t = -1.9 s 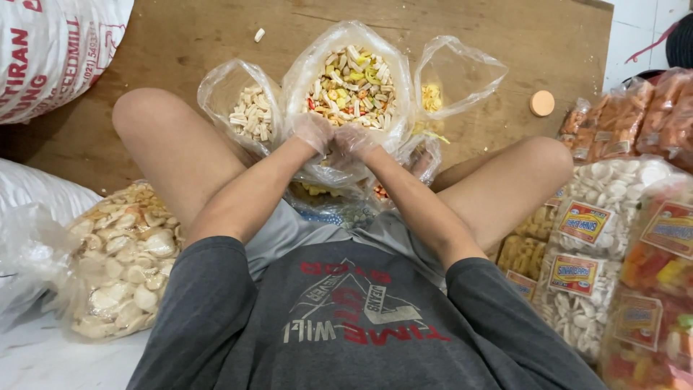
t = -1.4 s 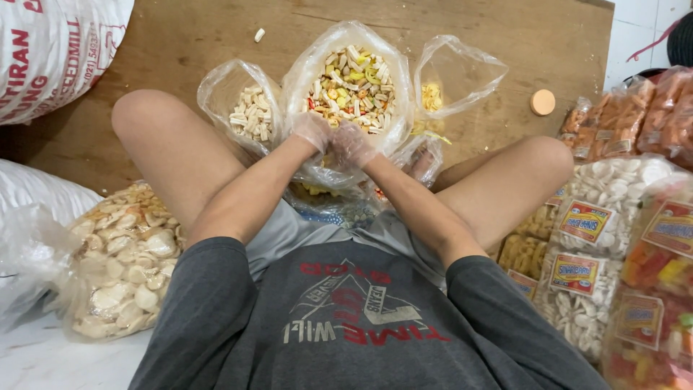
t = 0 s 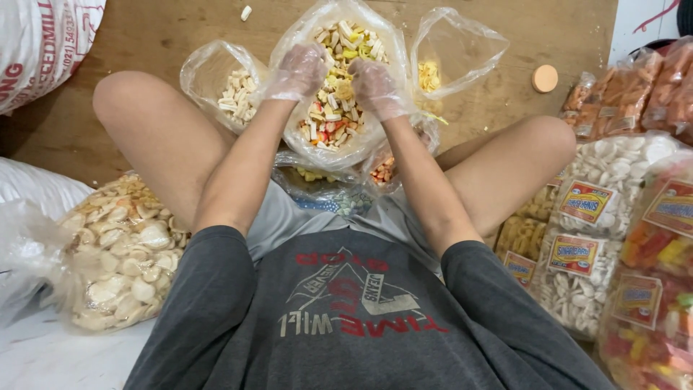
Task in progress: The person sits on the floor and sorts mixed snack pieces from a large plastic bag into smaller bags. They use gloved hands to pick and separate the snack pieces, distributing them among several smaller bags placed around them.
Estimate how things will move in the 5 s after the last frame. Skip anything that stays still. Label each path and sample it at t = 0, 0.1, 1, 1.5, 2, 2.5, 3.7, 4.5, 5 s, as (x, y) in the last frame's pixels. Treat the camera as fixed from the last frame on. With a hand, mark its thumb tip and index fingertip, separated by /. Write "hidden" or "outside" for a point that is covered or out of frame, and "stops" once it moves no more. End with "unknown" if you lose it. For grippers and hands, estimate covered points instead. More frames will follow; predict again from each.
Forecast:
white snack pieces: hidden hidden hidden (303, 72) (295, 71) (255, 55) hidden hidden hidden
left hand: (319, 66)/(322, 69) (312, 67)/(321, 69) (286, 75)/(293, 86) (290, 77)/(297, 79) (290, 76)/(285, 80) (235, 63)/(260, 61) (289, 61)/(277, 63) (352, 101)/(354, 94) (343, 86)/(345, 84)
right hand: (359, 72)/(349, 77) (345, 82)/(337, 79) (330, 90)/(320, 88) (324, 83)/(305, 55) (321, 79)/(315, 82) (254, 54)/(259, 53) (317, 39)/(312, 34) (368, 74)/(366, 78) (366, 76)/(369, 76)

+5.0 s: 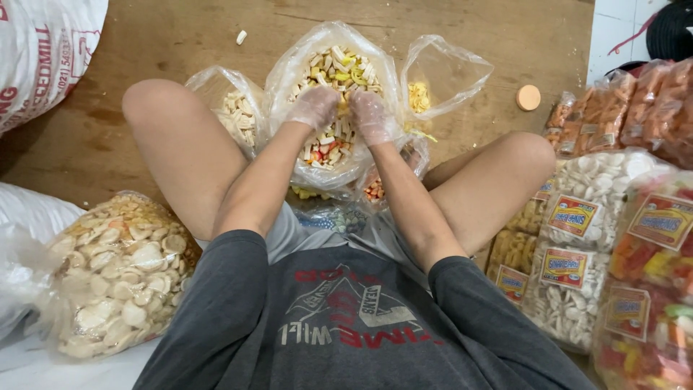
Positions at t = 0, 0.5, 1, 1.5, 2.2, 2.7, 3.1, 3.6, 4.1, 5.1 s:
yellow snack piece: (343, 97) (335, 80) (331, 77) (333, 71) (399, 61) (472, 61) hidden hidden hidden hidden
left hand: (330, 115)/(332, 113) (326, 86)/(325, 95) (321, 84)/(328, 85) (319, 69)/(326, 73) (382, 62)/(390, 54) (448, 43)/(459, 60) (464, 42)/(463, 63) (445, 51)/(447, 53) (367, 62)/(353, 87) (317, 120)/(322, 113)
right hand: (353, 104)/(356, 104) (345, 82)/(340, 86) (332, 84)/(329, 87) (339, 80)/(337, 82) (417, 65)/(418, 70) (495, 57)/(486, 72) (490, 52)/(488, 70) (494, 55)/(490, 66) (398, 61)/(396, 86) (341, 111)/(340, 107)

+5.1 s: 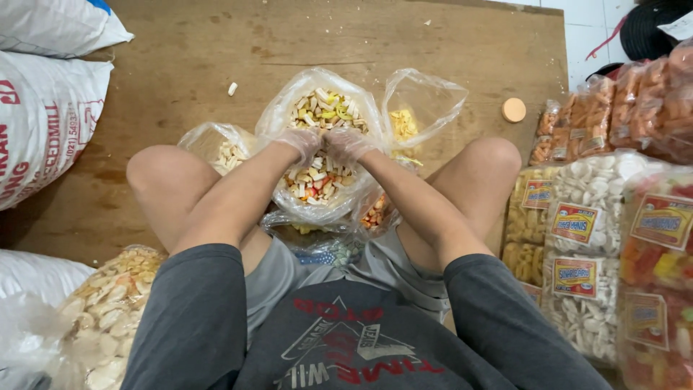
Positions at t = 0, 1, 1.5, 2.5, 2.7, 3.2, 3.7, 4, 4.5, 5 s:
yellow snack piece: hidden hidden hidden hidden hidden hidden (411, 73) (429, 76) (443, 75) hidden
left hand: (308, 159)/(312, 151) (320, 129)/(316, 131) (322, 117)/(326, 119) (298, 118)/(314, 113) (301, 118)/(318, 113) (315, 86)/(318, 107) (390, 69)/(388, 72) (423, 71)/(417, 85) (438, 75)/(432, 87) (419, 72)/(419, 78)
right hand: (328, 149)/(328, 145) (334, 139)/(334, 139) (330, 147)/(332, 149) (314, 144)/(319, 152) (313, 142)/(318, 149) (335, 122)/(333, 128) (429, 74)/(424, 79) (454, 73)/(441, 77) (467, 70)/(456, 74) (458, 70)/(451, 70)

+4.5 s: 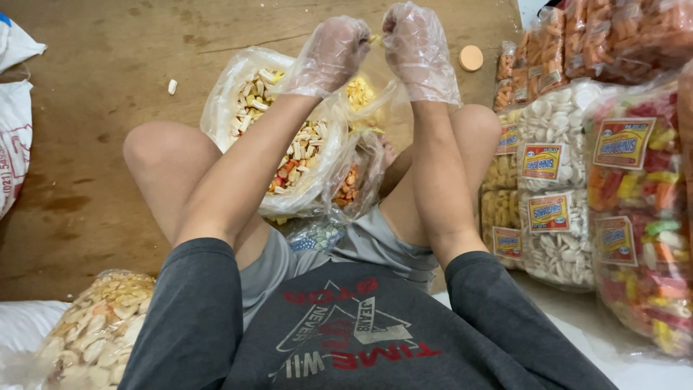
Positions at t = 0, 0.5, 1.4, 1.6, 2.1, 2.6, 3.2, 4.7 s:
left hand: (368, 39)/(365, 54) (349, 39)/(350, 46) (239, 114)/(238, 128) (244, 134)/(247, 145) (250, 118)/(243, 133) (252, 118)/(247, 129) (254, 115)/(253, 120) (202, 189)/(193, 193)
right hand: (400, 28)/(389, 35) (389, 30)/(382, 32) (272, 100)/(276, 109) (278, 116)/(274, 121) (277, 127)/(277, 127) (277, 131)/(278, 129) (283, 123)/(283, 124) (212, 209)/(217, 201)

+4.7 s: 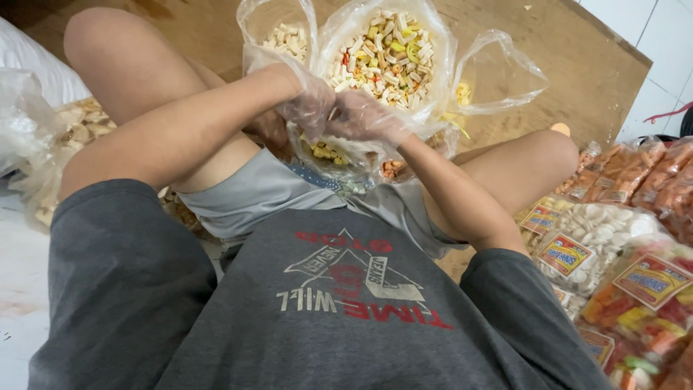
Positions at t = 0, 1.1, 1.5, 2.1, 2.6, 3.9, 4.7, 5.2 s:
left hand: (328, 107)/(318, 105) (338, 101)/(335, 104) (356, 89)/(356, 89) (373, 76)/(366, 89) (376, 77)/(373, 84) (369, 96)/(364, 93) (377, 94)/(367, 95) (360, 118)/(363, 106)
right hand: (321, 130)/(324, 126) (365, 102)/(366, 101) (396, 81)/(384, 83) (377, 95)/(373, 79) (375, 104)/(376, 79) (391, 105)/(393, 107) (384, 93)/(386, 89) (367, 105)/(370, 97)

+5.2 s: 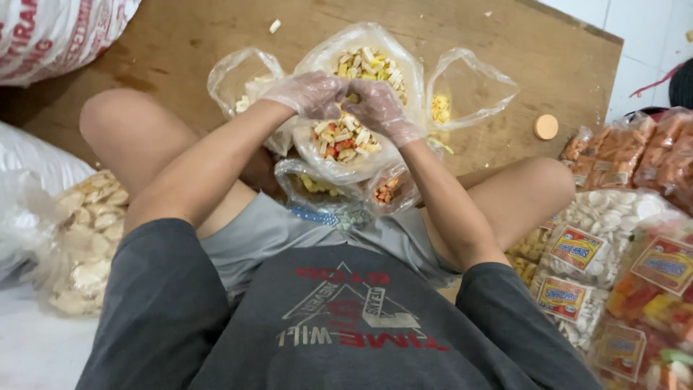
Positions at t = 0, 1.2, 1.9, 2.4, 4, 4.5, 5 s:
left hand: (335, 119)/(335, 108) (297, 216)/(304, 194) (311, 204)/(306, 188) (308, 182)/(303, 177) (296, 200)/(310, 183) (270, 202)/(268, 199) (295, 185)/(291, 185)
right hand: (339, 106)/(340, 98) (315, 210)/(317, 205) (314, 195)/(319, 181) (321, 178)/(319, 173) (343, 206)/(350, 201) (353, 215)/(351, 204) (340, 219)/(344, 213)

